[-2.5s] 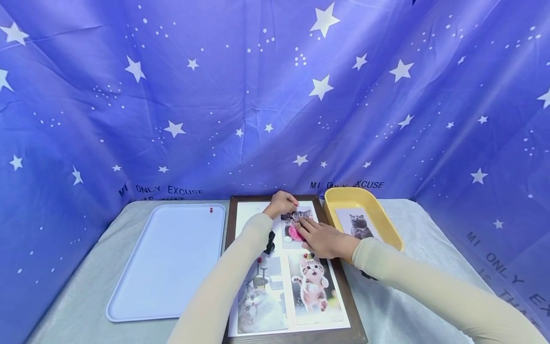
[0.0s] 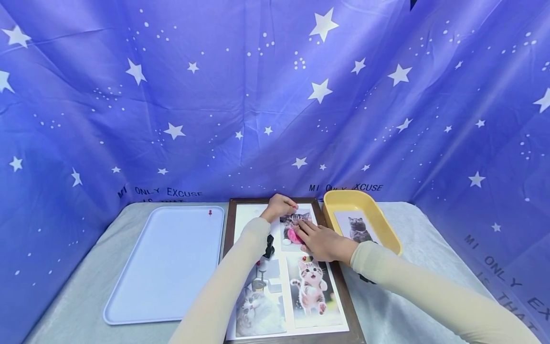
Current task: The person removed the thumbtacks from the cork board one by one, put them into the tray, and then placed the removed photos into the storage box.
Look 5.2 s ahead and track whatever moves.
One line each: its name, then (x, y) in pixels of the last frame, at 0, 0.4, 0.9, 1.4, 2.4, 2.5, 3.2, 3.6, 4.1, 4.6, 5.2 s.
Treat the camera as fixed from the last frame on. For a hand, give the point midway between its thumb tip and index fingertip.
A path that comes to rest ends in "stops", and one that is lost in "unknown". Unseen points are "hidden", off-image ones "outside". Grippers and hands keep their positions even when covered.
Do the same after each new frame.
red thumbtack: (297, 208) (296, 208) (296, 208) (297, 208) (297, 208) (297, 207) (300, 201) (305, 193) (299, 189) (275, 187) (227, 192)
left hand: (301, 210) (301, 210) (302, 210) (301, 210) (302, 209) (302, 209) (305, 202) (310, 194) (304, 191) (280, 189) (231, 193)

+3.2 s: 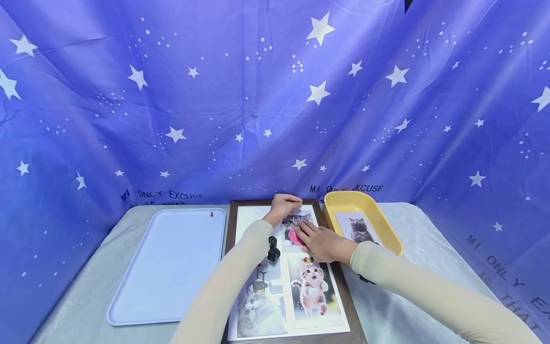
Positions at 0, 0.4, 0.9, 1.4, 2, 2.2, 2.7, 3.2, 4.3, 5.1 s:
red thumbtack: (301, 203) (305, 194) (299, 190) (275, 188) (228, 194) (218, 195) (204, 202) (201, 210) (202, 214) (202, 216)
left hand: (306, 203) (310, 195) (304, 192) (280, 190) (232, 195) (221, 197) (207, 203) (205, 211) (205, 216) (206, 218)

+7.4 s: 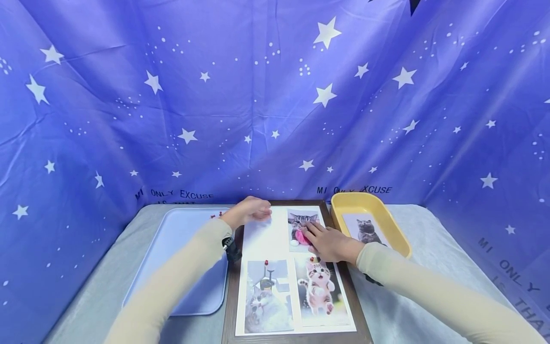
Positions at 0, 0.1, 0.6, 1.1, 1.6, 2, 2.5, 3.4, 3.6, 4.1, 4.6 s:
left hand: (273, 208) (275, 210) (285, 214) (289, 213) (291, 214) (291, 217) (294, 223) stops

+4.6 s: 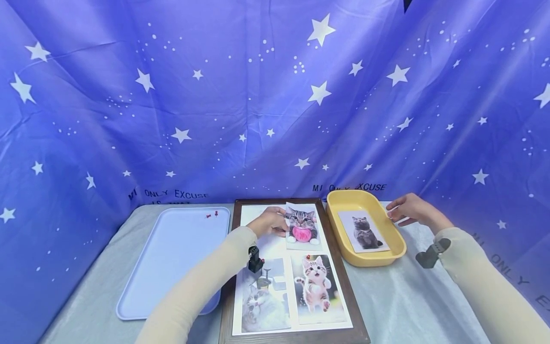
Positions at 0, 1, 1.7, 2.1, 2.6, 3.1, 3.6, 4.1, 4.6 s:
photo of tabby cat with pink ball: (302, 226) (303, 208) (324, 205) (330, 205) (334, 206) (341, 211) (349, 215) (353, 220) (357, 223)
left hand: (292, 225) (292, 203) (312, 199) (320, 201) (326, 201) (335, 204) (343, 208) (348, 210) (354, 216)

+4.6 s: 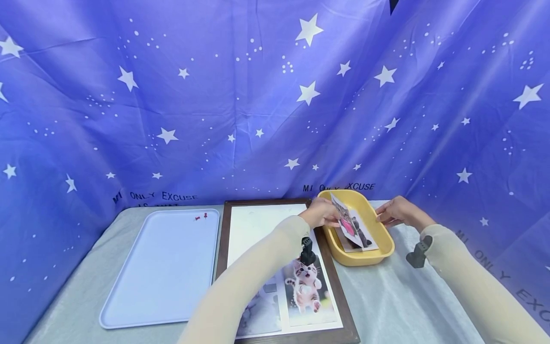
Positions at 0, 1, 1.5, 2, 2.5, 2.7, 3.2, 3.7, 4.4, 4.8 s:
photo of tabby cat with pink ball: (346, 223) (352, 230) stops
left hand: (344, 215) (349, 221) (344, 212) (344, 206) (345, 206) (344, 207) (344, 211) (339, 209) (283, 210) (266, 231)
right hand: (382, 219) (382, 219) (382, 219) (382, 219) (381, 219) (382, 219) (382, 219) (382, 219) (350, 191) (292, 220)

